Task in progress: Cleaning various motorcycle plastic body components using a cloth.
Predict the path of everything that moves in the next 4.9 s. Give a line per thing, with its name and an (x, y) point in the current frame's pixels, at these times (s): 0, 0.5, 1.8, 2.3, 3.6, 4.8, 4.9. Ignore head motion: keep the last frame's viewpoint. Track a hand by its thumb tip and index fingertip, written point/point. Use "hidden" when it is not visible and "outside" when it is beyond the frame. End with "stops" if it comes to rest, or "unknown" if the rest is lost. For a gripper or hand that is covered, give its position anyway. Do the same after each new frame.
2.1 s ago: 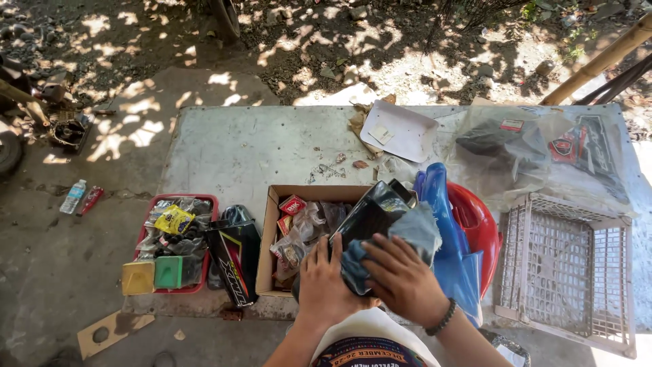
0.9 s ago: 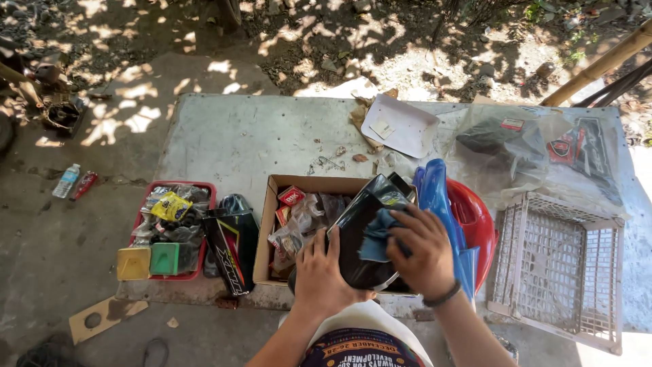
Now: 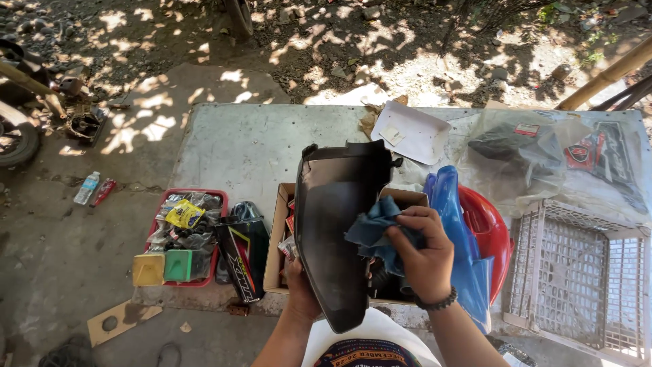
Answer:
black plastic motorcycle fender panel: (338, 226) (363, 227) (376, 222) (390, 225) (388, 248) stops
blue cleaning cloth: (379, 230) (340, 265) (376, 263) (394, 267) (396, 183) (396, 191) (388, 205)
left hand: (301, 259)/(330, 246) (314, 259)/(336, 250) (318, 241)/(358, 249) (345, 248)/(370, 245) (362, 274)/(375, 248) (366, 273)/(382, 250) (360, 271)/(378, 248)
right hand: (391, 233)/(397, 223) (345, 271)/(342, 266) (345, 301)/(342, 295) (376, 307)/(369, 287) (393, 186)/(395, 159) (404, 205)/(400, 171) (391, 219)/(380, 187)

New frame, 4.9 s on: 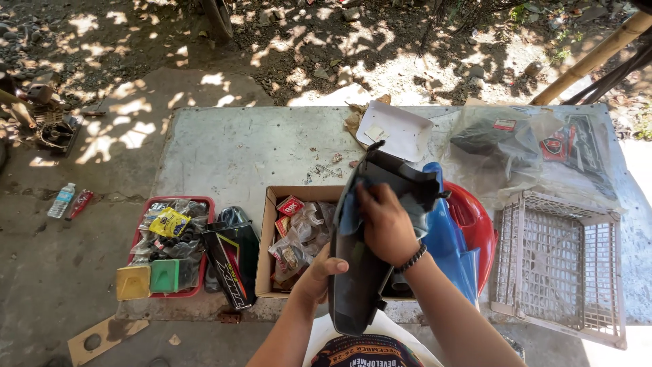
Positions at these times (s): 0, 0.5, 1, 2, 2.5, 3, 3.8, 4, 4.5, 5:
black plastic motorcycle fender panel: (367, 245) (371, 248) (372, 251) (366, 211) (364, 209) (353, 210) (348, 204) (338, 207) stops
blue cleaning cloth: (367, 200) (372, 197) (374, 200) (368, 239) (384, 247) (369, 250) (373, 237) (363, 237) (364, 235) (355, 239)
left hand: (343, 266)/(359, 243) (349, 272)/(368, 251) (351, 279)/(370, 259) (302, 227)/(333, 241) (303, 249)/(337, 237) (307, 242)/(333, 229) (309, 237)/(335, 226) (307, 236)/(332, 223) (319, 241)/(339, 229) (307, 240)/(333, 224)
right hand: (370, 214)/(358, 183) (381, 201)/(377, 177) (382, 203)/(376, 175) (324, 277)/(328, 272) (331, 290)/(345, 265) (339, 324)/(345, 299) (331, 281)/(334, 278) (343, 292)/(343, 293) (350, 290)/(353, 290) (331, 281)/(328, 277)

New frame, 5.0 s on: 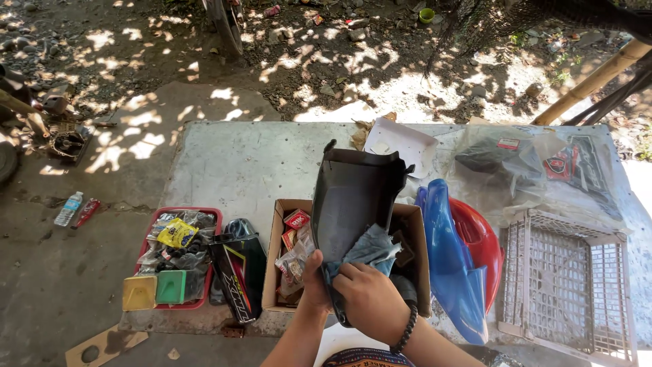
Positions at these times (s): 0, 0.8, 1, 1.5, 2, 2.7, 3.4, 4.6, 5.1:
black plastic motorcycle fender panel: (352, 219) (357, 221) (360, 222) (357, 226) (375, 227) (366, 228) (372, 237) (371, 233) (378, 234)
blue cleaning cloth: (367, 253) (374, 254) (376, 247) (377, 265) (367, 250) (371, 252) (371, 250) (372, 252) (388, 236)
left hand: (317, 253)/(342, 238) (327, 258)/(347, 244) (331, 260)/(351, 240) (332, 259)/(347, 238) (351, 271)/(367, 251) (343, 265)/(361, 250) (343, 264)/(365, 247) (332, 259)/(363, 257) (348, 262)/(371, 253)
right hand: (342, 295)/(340, 291) (353, 314)/(355, 311) (357, 300)/(358, 292) (353, 311)/(352, 310) (367, 252)/(369, 245) (380, 270)/(369, 251) (378, 291)/(366, 282) (374, 295)/(366, 293) (374, 280)/(365, 278)

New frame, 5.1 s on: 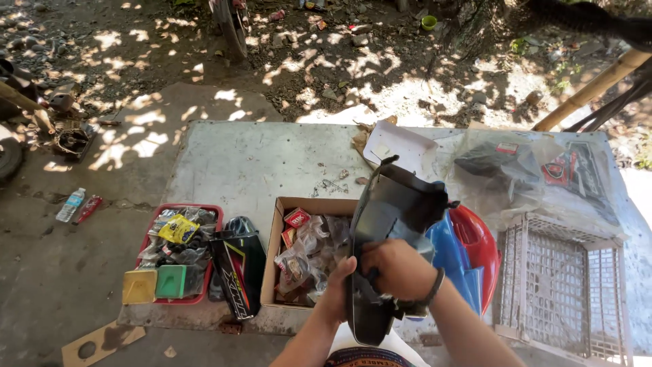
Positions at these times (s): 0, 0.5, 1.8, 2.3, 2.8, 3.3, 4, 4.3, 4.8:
black plastic motorcycle fender panel: (383, 234) (385, 234) (372, 231) (383, 245) (383, 247) (381, 232) (358, 234) (365, 227) (373, 229)
blue cleaning cloth: (392, 236) (395, 258) (392, 242) (369, 239) (378, 199) (363, 284) (370, 267) (357, 265) (362, 273)
left hand: (352, 261)/(375, 253) (352, 261)/(378, 265) (337, 254)/(366, 248) (342, 265)/(372, 259) (342, 274)/(372, 264) (335, 271)/(355, 262) (329, 263)/(358, 258) (341, 263)/(354, 249) (352, 266)/(364, 251)
right hand: (378, 279)/(369, 277) (383, 309)/(379, 310) (387, 294)/(362, 270) (379, 255)/(370, 243) (387, 208)/(383, 187) (370, 292)/(354, 285) (376, 320)/(368, 311) (365, 279)/(367, 271) (374, 287)/(364, 278)

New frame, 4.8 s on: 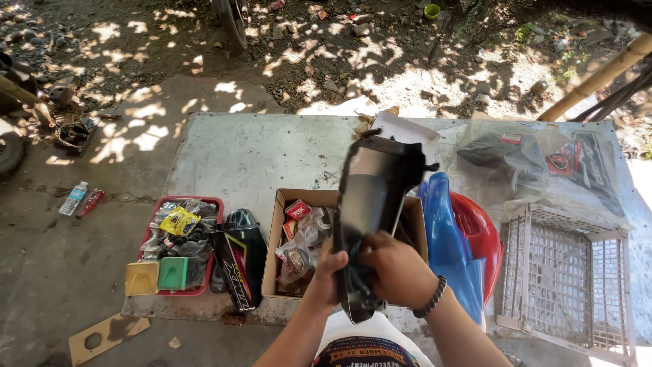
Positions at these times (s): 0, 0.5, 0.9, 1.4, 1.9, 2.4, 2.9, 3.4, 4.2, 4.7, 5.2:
blue cleaning cloth: (359, 263) (365, 251) (355, 257) (360, 236) (365, 218) (355, 257) (362, 254) (372, 248) (372, 251) (367, 247) (371, 251)
left hand: (348, 256)/(361, 241) (351, 252)/(367, 242) (334, 249)/(356, 247) (336, 255)/(365, 248) (333, 255)/(365, 247) (346, 264)/(360, 242) (331, 251)/(351, 230) (343, 252)/(360, 232) (345, 240)/(362, 225) (349, 241)/(365, 230) (343, 242)/(366, 231)
right hand: (370, 276)/(361, 268) (370, 267)/(362, 236) (363, 281)/(367, 257) (366, 243)/(380, 247) (376, 236)/(372, 227) (367, 283)/(365, 285) (367, 259)/(366, 248) (375, 253)/(367, 238) (375, 260)/(369, 250) (374, 258)/(364, 247) (383, 259)/(374, 252)

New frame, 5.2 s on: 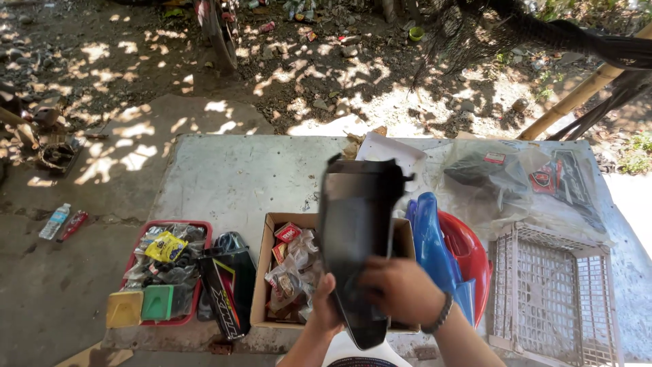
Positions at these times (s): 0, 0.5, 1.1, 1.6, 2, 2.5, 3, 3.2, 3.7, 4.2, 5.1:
black plastic motorcycle fender panel: (359, 243) (376, 250) (361, 250) (368, 255) (362, 257) (356, 260) (344, 250) (342, 241) (344, 223) (337, 225) (336, 209)
blue cleaning cloth: (359, 287) (362, 263) (364, 289) (359, 288) (357, 293) (349, 301) (328, 268) (331, 261) (331, 248) (323, 244) (328, 243)
left hand: (330, 277)/(354, 263) (345, 285)/(367, 271) (336, 280)/(361, 261) (340, 278)/(360, 274) (328, 281)/(342, 283) (321, 290)/(348, 276) (301, 283)/(336, 271) (300, 272)/(334, 259) (311, 254)/(329, 234) (305, 255)/(323, 239) (307, 237)/(326, 227)
right hand: (371, 295)/(362, 288) (372, 274)/(363, 268) (378, 296)/(366, 290) (371, 294)/(359, 285) (362, 322)/(353, 320) (357, 315)/(348, 302) (340, 288)/(337, 259) (340, 283)/(334, 257) (343, 262)/(333, 241) (335, 254)/(325, 235) (335, 248)/(326, 238)

